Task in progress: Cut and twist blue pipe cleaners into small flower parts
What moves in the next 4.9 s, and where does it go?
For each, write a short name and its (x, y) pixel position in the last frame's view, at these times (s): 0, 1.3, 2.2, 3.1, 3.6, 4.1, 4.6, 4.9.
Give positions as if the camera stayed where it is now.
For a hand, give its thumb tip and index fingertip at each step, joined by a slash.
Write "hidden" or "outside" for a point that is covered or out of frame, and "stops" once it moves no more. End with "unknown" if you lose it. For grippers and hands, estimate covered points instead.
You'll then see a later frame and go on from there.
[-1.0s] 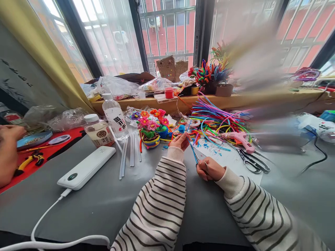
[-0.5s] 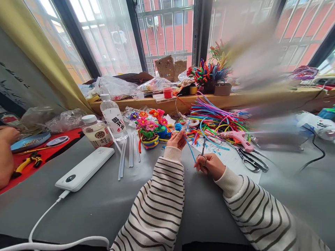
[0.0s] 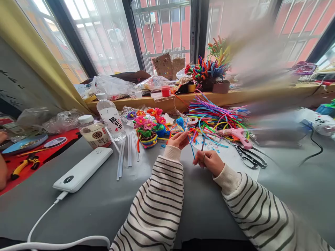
blue pipe cleaner flower with stem: (180, 122) (180, 122) (181, 118) (181, 118) (176, 117) (185, 119) stops
small metal scissors: (202, 151) (204, 151) (195, 159) (197, 161) (197, 158) (195, 157) (197, 157) (200, 153)
left hand: (188, 133)/(187, 133) (187, 132)/(187, 133) (191, 134)/(190, 135) (192, 135)/(192, 135) (187, 132)/(188, 133) (192, 134)/(195, 137) stops
right hand: (195, 153)/(194, 165) (193, 155)/(192, 161) (194, 165)/(192, 179) (197, 160)/(203, 179) (196, 162)/(201, 179) (196, 164)/(197, 179) (193, 161)/(202, 177) (195, 158)/(201, 175)

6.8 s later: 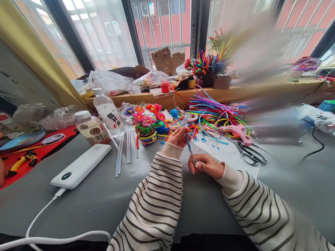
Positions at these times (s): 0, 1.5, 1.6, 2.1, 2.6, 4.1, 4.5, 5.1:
blue pipe cleaner flower with stem: (174, 114) (178, 117) (179, 117) (178, 116) (177, 117) (182, 116) (179, 117) (176, 115)
small metal scissors: (194, 160) (194, 159) (194, 159) (195, 157) (194, 156) (194, 156) (195, 156) (194, 152)
right hand: (196, 165)/(194, 173) (197, 162)/(194, 171) (198, 162)/(195, 171) (193, 162)/(196, 171) (194, 162)/(194, 171) (198, 157)/(196, 173) (197, 157)/(198, 172) (201, 163)/(194, 172)

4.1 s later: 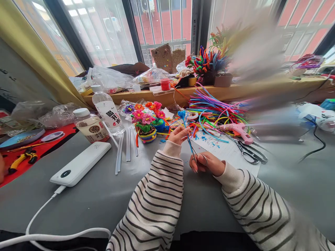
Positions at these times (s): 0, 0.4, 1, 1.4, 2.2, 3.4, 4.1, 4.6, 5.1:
blue pipe cleaner flower with stem: (182, 114) (179, 115) (176, 112) (182, 114) (175, 113) (175, 114) (181, 112) (183, 113) (173, 114)
right hand: (198, 155)/(196, 172) (197, 155)/(198, 170) (201, 161)/(193, 171) (200, 162)/(194, 173) (195, 156)/(200, 169) (194, 155)/(199, 170) (198, 157)/(195, 169) (192, 157)/(196, 169) (194, 156)/(198, 167)

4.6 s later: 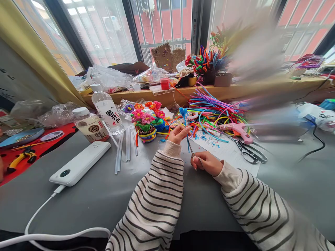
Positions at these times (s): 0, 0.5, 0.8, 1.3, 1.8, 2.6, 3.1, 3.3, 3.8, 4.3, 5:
blue pipe cleaner flower with stem: (183, 112) (173, 113) (168, 113) (178, 112) (180, 110) (199, 126) (220, 120) (217, 121) (216, 121) (211, 123) (186, 128)
small metal scissors: (193, 153) (195, 150) (193, 152) (193, 152) (193, 153) (203, 134) (217, 131) (214, 132) (213, 132) (212, 133) (203, 139)
left hand: (190, 128)/(185, 134) (187, 125)/(187, 131) (180, 122)/(183, 124) (188, 127)/(191, 130) (187, 126)/(189, 130) (201, 145)/(202, 145) (184, 152)/(183, 157) (185, 148)/(183, 146) (191, 152)/(194, 154) (186, 138)/(185, 137) (189, 131)/(191, 126)
right hand: (192, 157)/(196, 169) (193, 155)/(198, 167) (197, 156)/(194, 168) (192, 157)/(196, 168) (189, 159)/(197, 168) (197, 136)/(195, 138) (212, 126)/(211, 127) (209, 128)/(207, 130) (209, 129)/(207, 130) (206, 130)/(203, 134) (196, 141)/(193, 146)

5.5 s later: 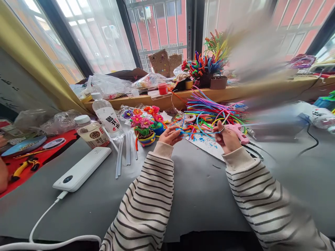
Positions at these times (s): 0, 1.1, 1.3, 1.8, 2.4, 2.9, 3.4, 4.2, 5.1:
blue pipe cleaner flower with stem: (178, 130) (184, 134) (183, 134) (185, 134) (184, 133) stops
small metal scissors: (220, 130) (198, 143) stops
left hand: (181, 131)/(179, 127) (189, 137)/(184, 132) (187, 137)/(184, 132) (186, 138)/(186, 134) (186, 137)/(186, 133) (186, 135)/(183, 130) (188, 134)/(184, 133) (188, 134)/(184, 133) (186, 134)/(183, 130)
right hand: (219, 123)/(214, 131) (192, 145)/(202, 142) (193, 144)/(202, 142) (192, 145)/(201, 146) (193, 145)/(198, 148) (190, 146)/(201, 149) stops

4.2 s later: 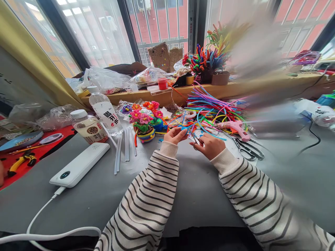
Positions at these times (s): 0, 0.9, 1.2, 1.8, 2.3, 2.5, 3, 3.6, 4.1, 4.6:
blue pipe cleaner flower with stem: (184, 129) (182, 129) (185, 129) (186, 130) (189, 132) (189, 133) (189, 136) (193, 146) (197, 154) (194, 146)
small metal scissors: (197, 140) (199, 140) (198, 140) (197, 139) (197, 139) (196, 139) (196, 141) (215, 131) (214, 133) (204, 136)
left hand: (188, 130)/(184, 130) (187, 130)/(183, 126) (188, 133)/(185, 126) (186, 128)/(185, 129) (190, 131)/(188, 130) (190, 132)/(188, 130) (190, 134)/(189, 132) (197, 143)/(196, 142) (202, 148)/(204, 152) (195, 138)/(197, 140)
right hand: (191, 143)/(201, 146) (191, 143)/(202, 146) (191, 143)/(202, 144) (190, 141)/(200, 149) (190, 142)/(198, 150) (190, 142)/(198, 151) (190, 142)/(196, 152) (211, 126)/(207, 130) (208, 127)/(206, 133) (203, 133)/(198, 144)

